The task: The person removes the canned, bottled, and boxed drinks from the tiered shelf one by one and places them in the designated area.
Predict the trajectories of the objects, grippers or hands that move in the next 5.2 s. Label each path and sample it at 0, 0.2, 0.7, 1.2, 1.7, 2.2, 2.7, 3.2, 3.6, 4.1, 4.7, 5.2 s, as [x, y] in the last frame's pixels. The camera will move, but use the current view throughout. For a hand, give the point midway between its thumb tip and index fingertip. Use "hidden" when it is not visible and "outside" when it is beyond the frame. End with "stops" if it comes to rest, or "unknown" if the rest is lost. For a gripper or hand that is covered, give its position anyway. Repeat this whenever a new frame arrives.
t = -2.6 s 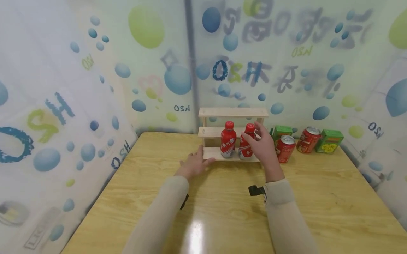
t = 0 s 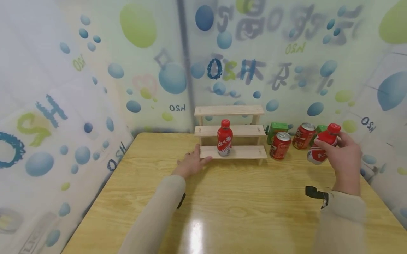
red drink bottle: [323, 145] [319, 144] [311, 149] [310, 149] [310, 149] [310, 149] [310, 148] [310, 149] [309, 149] [312, 148] stops
right hand: [323, 133] [318, 135] [312, 138] [312, 139] [312, 138] [311, 138] [311, 139] [310, 139] [320, 130] [291, 121] [248, 125] [222, 129]

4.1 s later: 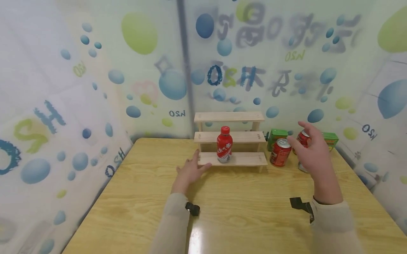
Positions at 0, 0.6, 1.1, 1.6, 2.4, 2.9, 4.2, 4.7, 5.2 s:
red drink bottle: [224, 145] [224, 145] [224, 145] [224, 144] [225, 146] [225, 148] [248, 143] [274, 146] [307, 150]
right hand: [292, 127] [248, 131] [222, 135] [223, 135] [221, 139] [220, 141] [243, 136] [271, 138] [305, 139]

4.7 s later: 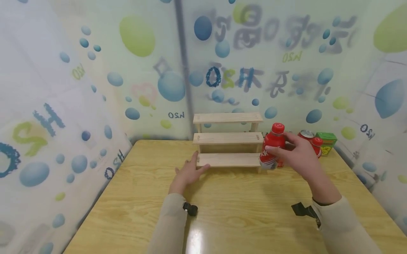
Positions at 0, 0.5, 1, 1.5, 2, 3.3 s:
red drink bottle: [273, 147] [305, 150] [334, 150] [347, 150] [344, 157] hidden
right hand: [269, 138] [303, 139] [335, 138] [350, 139] [346, 147] unknown

